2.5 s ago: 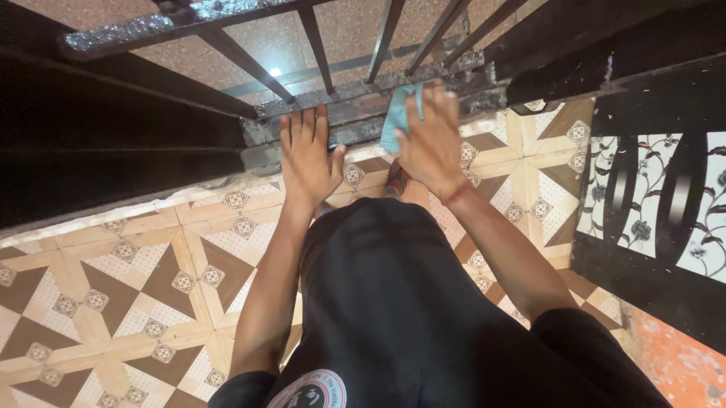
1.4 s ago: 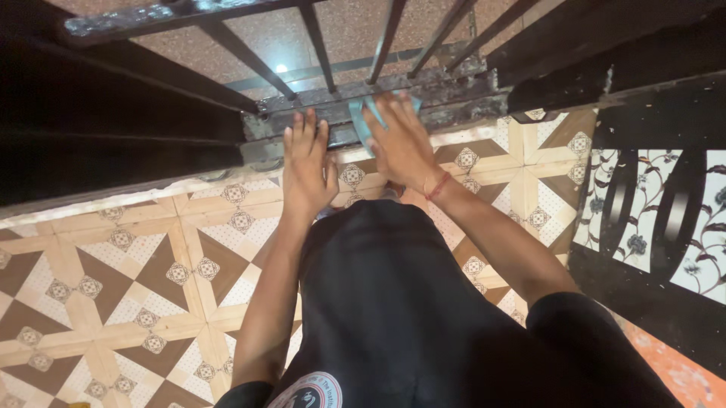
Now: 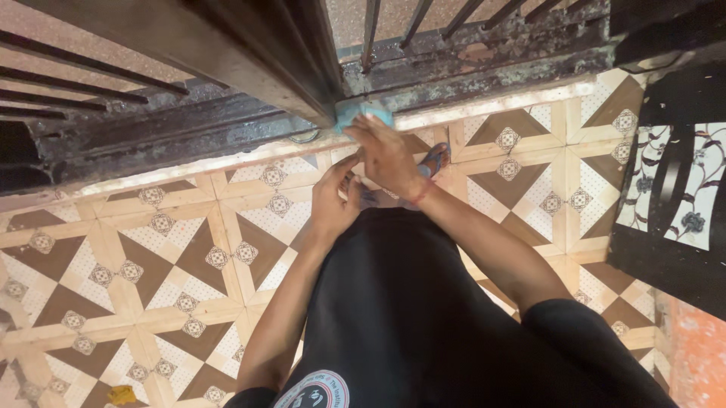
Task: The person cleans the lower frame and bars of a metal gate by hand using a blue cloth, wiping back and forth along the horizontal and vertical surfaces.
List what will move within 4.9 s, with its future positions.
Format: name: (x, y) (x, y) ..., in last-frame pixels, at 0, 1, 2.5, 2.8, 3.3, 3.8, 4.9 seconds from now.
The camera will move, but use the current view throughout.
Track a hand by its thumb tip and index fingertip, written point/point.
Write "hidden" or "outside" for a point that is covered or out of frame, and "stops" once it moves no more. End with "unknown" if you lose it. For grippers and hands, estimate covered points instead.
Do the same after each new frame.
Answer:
blue cloth: (362, 117) (306, 122) (338, 125) (333, 112) (325, 107) (326, 106) (315, 113)
left hand: (356, 179)/(356, 156) (320, 133)/(317, 113) (331, 158)/(330, 134) (303, 158)/(300, 142) (306, 160)/(298, 149) (310, 164)/(306, 144) (317, 129)/(292, 100)
right hand: (367, 144)/(351, 126) (344, 177)/(337, 159) (341, 163)/(339, 129) (329, 162)/(313, 120) (313, 154)/(304, 120) (319, 157)/(310, 130) (304, 163)/(290, 137)

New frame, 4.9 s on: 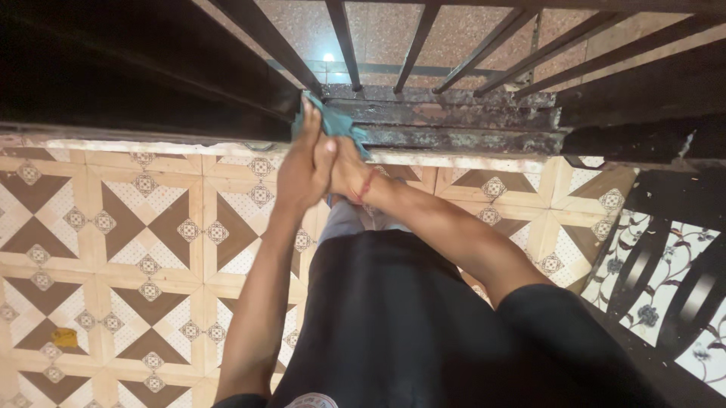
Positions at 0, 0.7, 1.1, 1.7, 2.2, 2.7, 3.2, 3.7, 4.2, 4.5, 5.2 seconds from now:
blue cloth: (332, 124) (342, 122) (340, 121) (370, 133) (394, 131) (384, 106) (372, 114) (364, 115) (366, 131) (437, 147) (463, 143)
left hand: (331, 139)/(314, 106) (346, 154)/(332, 113) (351, 155)/(334, 112) (318, 168)/(309, 148) (359, 158)/(359, 125) (362, 138)/(353, 99) (338, 135)/(304, 99) (319, 132)/(318, 86) stops
right hand: (309, 169)/(302, 140) (310, 157)/(323, 109) (310, 166)/(325, 113) (357, 158)/(361, 160) (379, 164)/(387, 128) (363, 142)/(362, 102) (359, 144)/(355, 99) (347, 150)/(340, 108) (342, 169)/(342, 120) (404, 181)/(427, 129) (431, 168)/(453, 117)

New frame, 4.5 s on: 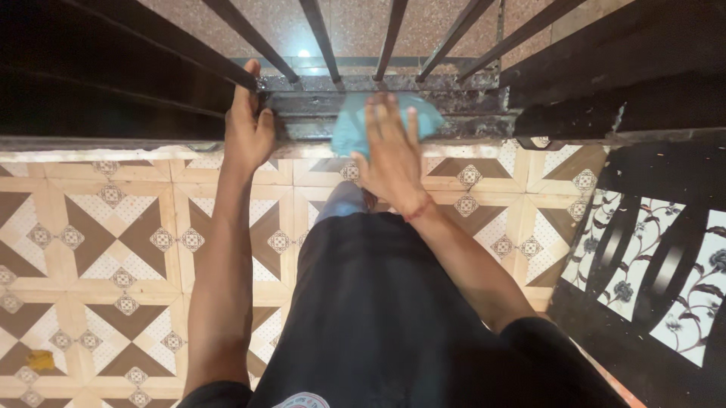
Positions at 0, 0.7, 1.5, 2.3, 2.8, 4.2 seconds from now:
blue cloth: (380, 121) (405, 115) (384, 114) (405, 125) (378, 120) (323, 98)
left hand: (260, 114)/(249, 63) (258, 118)/(249, 60) (255, 109)/(243, 60) (261, 100)/(253, 60) (267, 96)/(251, 74) (251, 64)/(253, 65)
right hand: (352, 158)/(368, 102) (376, 143)/(393, 89) (358, 144)/(374, 90) (377, 146)/(403, 98) (349, 157)/(364, 103) (303, 125)/(305, 86)

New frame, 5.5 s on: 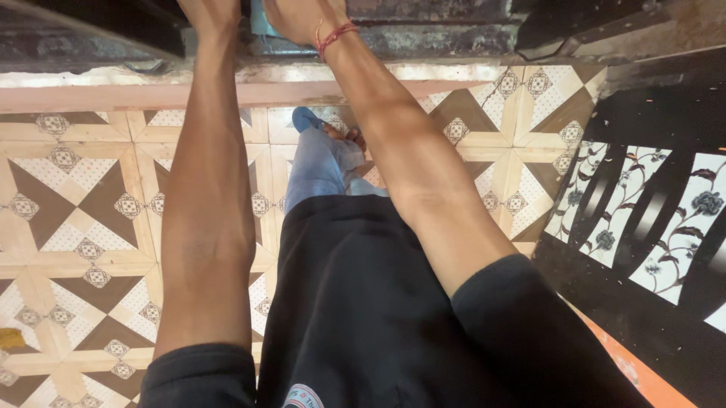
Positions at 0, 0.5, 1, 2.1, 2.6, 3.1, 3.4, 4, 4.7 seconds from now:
blue cloth: hidden (268, 33) (259, 5) (366, 20) (391, 19) outside (371, 23) (378, 17) (367, 32)

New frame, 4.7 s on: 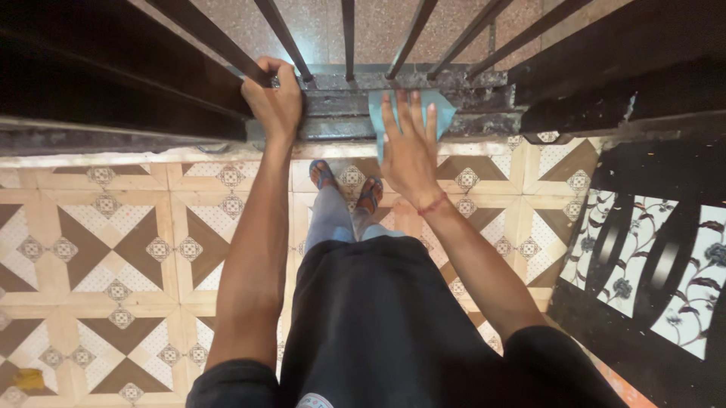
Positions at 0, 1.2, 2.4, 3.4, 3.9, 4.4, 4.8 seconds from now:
blue cloth: (408, 117) (429, 91) (433, 90) (430, 87) (431, 96) (435, 102) (428, 106)
left hand: (282, 65)/(287, 70) (287, 50)/(291, 57) (289, 43)/(290, 52) (267, 51)/(270, 63) (268, 50)/(270, 62) (268, 44)/(271, 56) (268, 42)/(270, 53)
right hand: (385, 131)/(389, 90) (390, 88)/(430, 47) (409, 101)/(411, 75) (395, 102)/(416, 52) (401, 107)/(422, 65) (402, 106)/(428, 78) (399, 111)/(431, 73)

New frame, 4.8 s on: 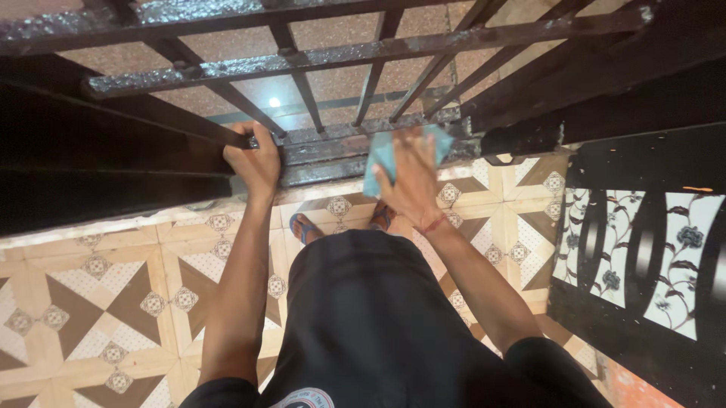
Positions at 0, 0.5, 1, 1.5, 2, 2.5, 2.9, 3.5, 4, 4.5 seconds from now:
blue cloth: (404, 155) (405, 151) (413, 153) (398, 158) (393, 160) (394, 158) (364, 168) (376, 163) (345, 156) (327, 163)
left hand: (257, 123)/(260, 131) (257, 122)/(261, 130) (261, 125)/(262, 136) (256, 127)/(260, 138) (257, 128)/(261, 138) (260, 131)/(256, 134) (326, 200)/(308, 176) (374, 184)/(363, 145) (343, 171)/(324, 137) (326, 175)/(308, 142)
right hand: (379, 163)/(402, 127) (382, 164)/(399, 133) (391, 159)/(415, 130) (377, 164)/(404, 135) (371, 170)/(388, 142) (376, 170)/(396, 140) (364, 182)/(372, 149) (379, 213)/(380, 207) (357, 178)/(350, 155) (333, 186)/(321, 150)

